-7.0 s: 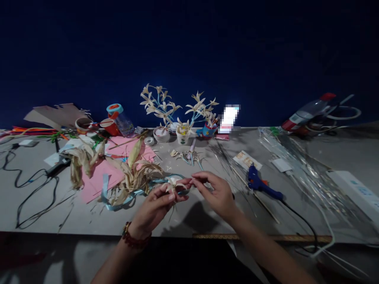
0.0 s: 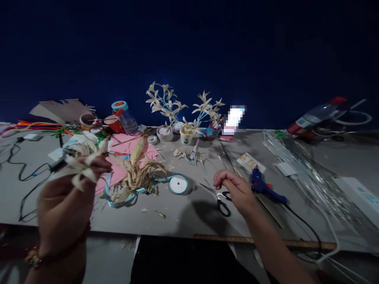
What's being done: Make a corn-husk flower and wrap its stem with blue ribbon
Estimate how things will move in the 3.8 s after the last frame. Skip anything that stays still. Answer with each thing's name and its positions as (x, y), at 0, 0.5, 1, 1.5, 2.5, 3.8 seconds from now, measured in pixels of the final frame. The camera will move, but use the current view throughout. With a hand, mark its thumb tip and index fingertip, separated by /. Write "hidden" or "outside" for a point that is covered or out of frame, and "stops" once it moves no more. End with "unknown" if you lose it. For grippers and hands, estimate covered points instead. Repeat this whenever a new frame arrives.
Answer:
corn-husk flower: (85, 168) (199, 194) (194, 191) (193, 187) (181, 182) (183, 183)
black-handled scissors: (217, 196) (217, 196) (217, 196) (217, 196) (222, 196) (218, 208)
left hand: (108, 174)/(110, 174) (197, 201)/(196, 205) (195, 194)/(198, 196) (196, 192)/(198, 192) (189, 187)/(186, 186) (192, 182)/(190, 183)
right hand: (223, 179)/(220, 183) (224, 196)/(223, 202) (198, 201)/(195, 195) (197, 196)/(197, 199) (231, 204)/(227, 201) (220, 216)/(212, 221)

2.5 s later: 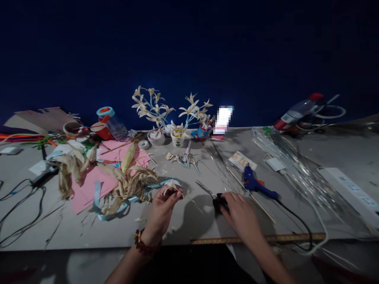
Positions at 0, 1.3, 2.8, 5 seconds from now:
corn-husk flower: (172, 188) (173, 189) (184, 184) (152, 198)
black-handled scissors: (214, 197) (209, 213) (225, 204) (221, 211)
spool of blue ribbon: (172, 184) (172, 184) (172, 184) (167, 192)
left hand: (179, 192)/(177, 192) (182, 188)/(180, 188) (191, 188)/(191, 188) (155, 206)/(154, 204)
right hand: (224, 204)/(221, 201) (211, 220)/(205, 224) (223, 213)/(230, 211) (168, 194)/(165, 196)

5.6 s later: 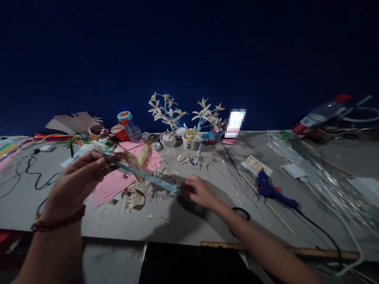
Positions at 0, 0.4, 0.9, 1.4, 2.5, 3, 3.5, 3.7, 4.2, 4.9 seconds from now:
corn-husk flower: (98, 150) (147, 184) (217, 232) (183, 189) (189, 188) (196, 185) stops
blue hot glue gun: (271, 191) (271, 191) (271, 191) (271, 191) (288, 171) (275, 206) (239, 222) (235, 222) (234, 221) (233, 219)
right hand: (185, 191)/(181, 191) (183, 193)/(179, 189) (210, 203)/(208, 200) (213, 205)/(210, 199) (288, 176)/(283, 182) (254, 209)/(254, 203) (226, 223)/(229, 211) (225, 220)/(227, 216) (224, 219)/(227, 218) (223, 219)/(228, 223)

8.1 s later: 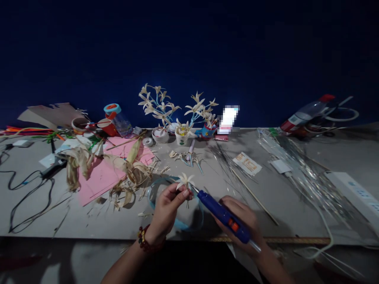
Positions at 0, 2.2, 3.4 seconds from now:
corn-husk flower: (186, 182) (144, 198) (184, 185)
blue hot glue gun: (224, 216) (258, 181) (260, 181)
left hand: (188, 191)/(187, 192) (151, 201)/(154, 204) (186, 194)/(185, 194)
right hand: (217, 214)/(221, 215) (259, 186)/(259, 182) (202, 196)/(197, 193)

